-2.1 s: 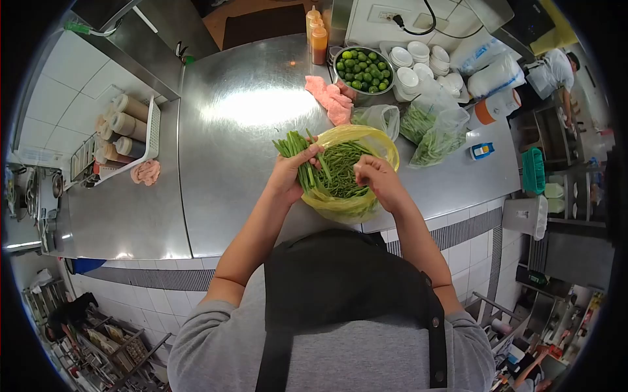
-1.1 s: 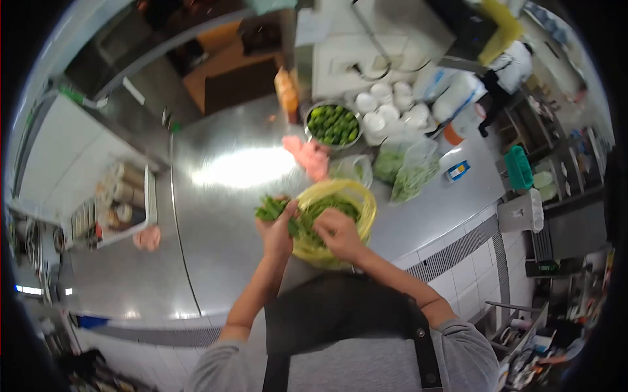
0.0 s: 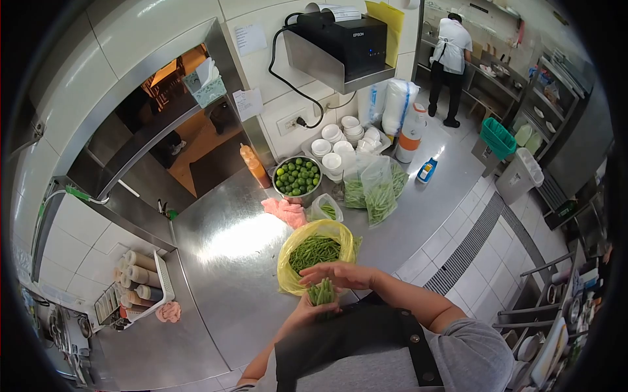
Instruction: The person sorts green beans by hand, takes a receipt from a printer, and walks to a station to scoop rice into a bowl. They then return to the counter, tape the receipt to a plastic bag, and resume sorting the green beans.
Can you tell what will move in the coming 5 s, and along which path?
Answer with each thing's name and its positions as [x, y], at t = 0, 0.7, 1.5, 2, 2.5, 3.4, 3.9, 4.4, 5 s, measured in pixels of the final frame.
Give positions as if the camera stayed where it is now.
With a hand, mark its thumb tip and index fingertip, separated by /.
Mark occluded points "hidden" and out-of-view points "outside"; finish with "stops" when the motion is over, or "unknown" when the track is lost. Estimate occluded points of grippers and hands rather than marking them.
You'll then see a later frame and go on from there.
bunch of green beans: [322, 294] [338, 289] [337, 198] [315, 203] [321, 204] [335, 206] stops
white printed receipt: hidden hidden hidden hidden hidden [326, 8] [337, 221] [350, 240] [275, 276]
white printed receipt: hidden hidden hidden hidden hidden hidden [314, 227] [311, 243] [292, 292]
left hand: [335, 305]/[338, 288] [343, 302]/[343, 297] [316, 215]/[321, 197] [315, 203]/[313, 184] [321, 195]/[321, 178] [346, 205]/[317, 181] [316, 211]/[274, 208] [312, 240]/[289, 227] [275, 304]/[272, 292]
right hand: [333, 280]/[306, 275] [325, 290]/[324, 297] [330, 192]/[332, 192] [316, 201]/[309, 193] [323, 216]/[315, 216] [339, 7]/outside [349, 215]/[326, 207] [360, 233]/[339, 229] [294, 274]/[278, 273]

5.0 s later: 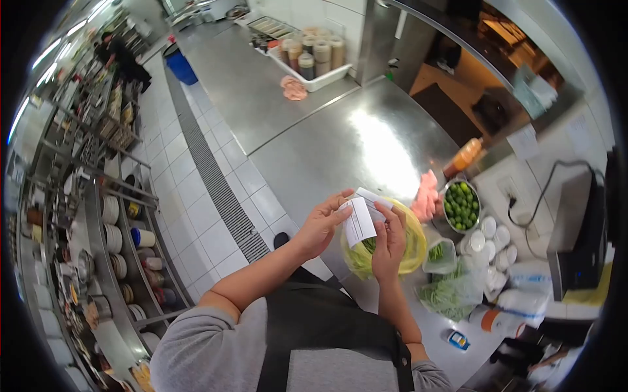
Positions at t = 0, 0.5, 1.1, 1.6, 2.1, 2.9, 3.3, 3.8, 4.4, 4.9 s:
white printed receipt: [376, 203] [189, 136] [137, 101] [119, 76] [112, 67] [83, 74] [65, 87] [64, 90] hidden hidden
white printed receipt: [359, 221] [184, 140] [119, 131] [126, 136] [130, 139] hidden hidden hidden hidden [72, 117]
left hand: [345, 205]/[356, 201] [179, 142]/[184, 143] [125, 133]/[120, 130] [152, 195]/[152, 198] [126, 139]/[127, 140] [119, 135]/[120, 137] [116, 128]/[116, 129] [133, 114]/[135, 116] [124, 125]/[125, 125] [73, 116]/[69, 118]
right hand: [379, 223]/[379, 206] [185, 151]/[189, 138] [139, 99]/[137, 99] [120, 73]/[120, 74] [113, 63]/[112, 65] [84, 71]/[84, 72] [66, 85]/[66, 84] [64, 86]/[64, 85] [55, 83]/[55, 82] [59, 96]/[55, 95]

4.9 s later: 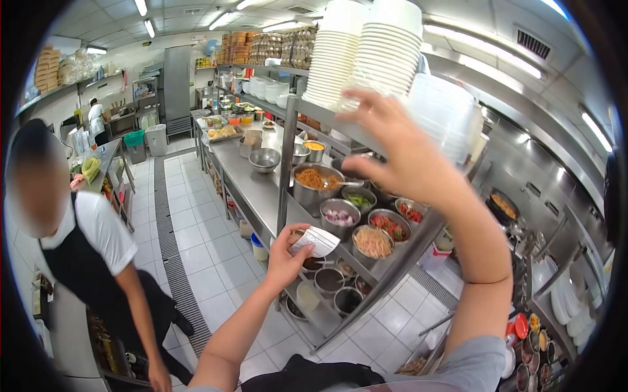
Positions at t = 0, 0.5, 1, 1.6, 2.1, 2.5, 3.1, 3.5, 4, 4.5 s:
white printed receipt: [316, 242] [358, 202] [331, 215] outside outside hidden hidden hidden hidden hidden
left hand: [311, 246]/[306, 225] [352, 214]/[354, 190] [331, 216]/[344, 201] outside outside unknown
right hand: [353, 157]/[351, 115] outside [393, 23]/[414, 14] outside unknown

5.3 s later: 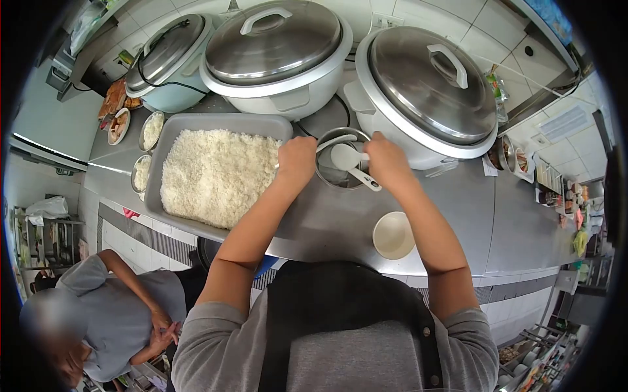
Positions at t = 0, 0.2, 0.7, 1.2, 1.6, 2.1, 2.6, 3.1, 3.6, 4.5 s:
white plastic rice paddle: [357, 156] [367, 156] [377, 143] [354, 133] [366, 131] [360, 128] [360, 113] [311, 188] [354, 118] [294, 163]
white plastic rice paddle: [320, 148] [298, 157] [350, 162] [350, 162] [350, 162] [350, 162] [350, 162] [350, 162] [343, 125] [340, 169]
white plastic rice paddle: [357, 171] [357, 171] [357, 180] [353, 186] [334, 184] [347, 178] [347, 178] [347, 178] [344, 127] [345, 177]
round metal rice mold: hidden hidden hidden hidden [348, 164] [356, 147] [359, 158] [306, 133] [312, 103] [285, 125]
left hand: [305, 154]/[307, 152] [327, 151]/[328, 148] [357, 161]/[355, 164] [353, 164]/[352, 165] [337, 167]/[334, 167] [339, 157]/[331, 131] [342, 173]/[344, 151] [301, 147]/[293, 140] [305, 118]/[302, 118] [272, 128]/[286, 122]
right hand: [376, 157]/[372, 154] [396, 172]/[393, 164] [383, 174]/[387, 168] [358, 167]/[373, 161] [363, 169]/[380, 158] [371, 166]/[380, 141] [368, 159]/[369, 142] [333, 214]/[343, 196] [336, 145]/[334, 149] [335, 143]/[334, 148]

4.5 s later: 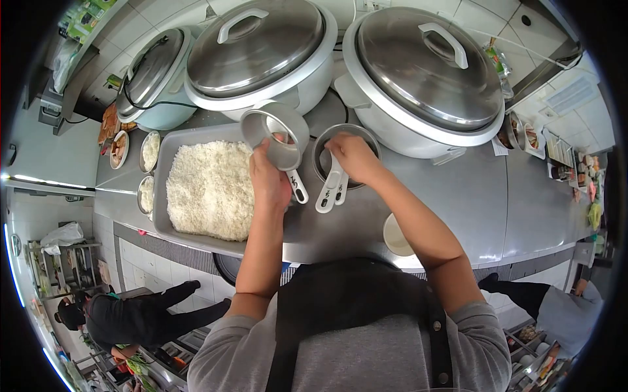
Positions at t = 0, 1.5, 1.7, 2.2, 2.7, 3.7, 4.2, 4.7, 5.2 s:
white plastic rice paddle: [289, 173] [286, 193] [281, 192] [292, 176] [299, 199] [303, 208] [292, 197] [262, 143] [375, 117]
white plastic rice paddle: [331, 186] [343, 184] stops
round metal rice mold: [275, 135] [292, 174] [287, 167] [307, 154] [316, 177] [312, 240] [305, 226] [274, 175] [342, 192]
white round mold insert: hidden hidden hidden [323, 131] [317, 177] [316, 236] [309, 221] [279, 170] [348, 192]
large steel rice cooker lid: [429, 69] [429, 69] [429, 69] [429, 69] [427, 63] [250, 48] [261, 44] stops
left hand: [261, 141]/[275, 131] [273, 172]/[287, 177] [267, 166]/[280, 171] [283, 150]/[296, 160] [287, 168]/[310, 179] [297, 230]/[303, 224] [289, 221]/[296, 215] [248, 168]/[257, 165] [326, 177]/[327, 174]
right hand: [332, 145]/[331, 149] [329, 164]/[324, 160] [336, 161]/[332, 159] [338, 126]/[348, 118] [431, 34]/[442, 21] [232, 23]/[230, 13] [245, 26]/[250, 5] [298, 119]/[292, 124] [396, 118]/[371, 118]

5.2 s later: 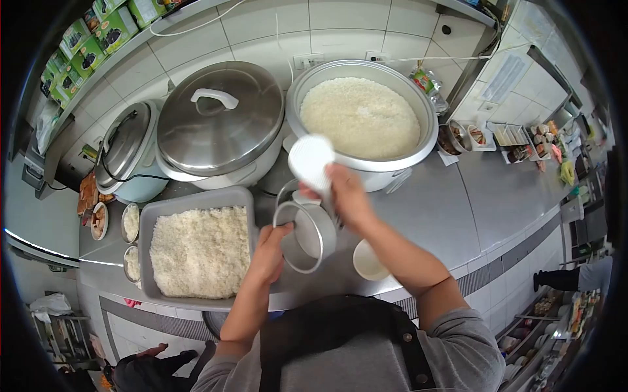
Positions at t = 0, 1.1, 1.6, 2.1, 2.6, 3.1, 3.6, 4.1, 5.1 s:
white plastic rice paddle: [314, 167] [358, 110] [361, 124] [364, 126] [363, 125] [366, 124] [364, 126] [363, 126] [378, 82]
round metal rice mold: [303, 234] [340, 188] [346, 192] [278, 178] [232, 152] [208, 176] [217, 196] [347, 197] [346, 114]
white round mold insert: [308, 233] [339, 190] [344, 194] [278, 181] [236, 156] [213, 178] [221, 199] [345, 201] hidden
large steel rice cooker lid: [221, 118] [221, 118] [221, 118] [221, 118] [211, 149] [201, 179] stops
left hand: [286, 224]/[288, 222] [357, 206]/[320, 168] [362, 207]/[322, 172] [299, 195]/[254, 162] [256, 161]/[209, 144] [231, 181]/[187, 172] [243, 196]/[190, 194] [360, 219]/[330, 174] [366, 127]/[323, 94]
right hand: [329, 163]/[311, 168] [367, 110]/[349, 108] [364, 126]/[344, 126] [358, 129]/[344, 128] [359, 130]/[344, 127] [359, 132]/[353, 125] [360, 132]/[358, 126] [360, 133]/[357, 129] [379, 87]/[375, 76]

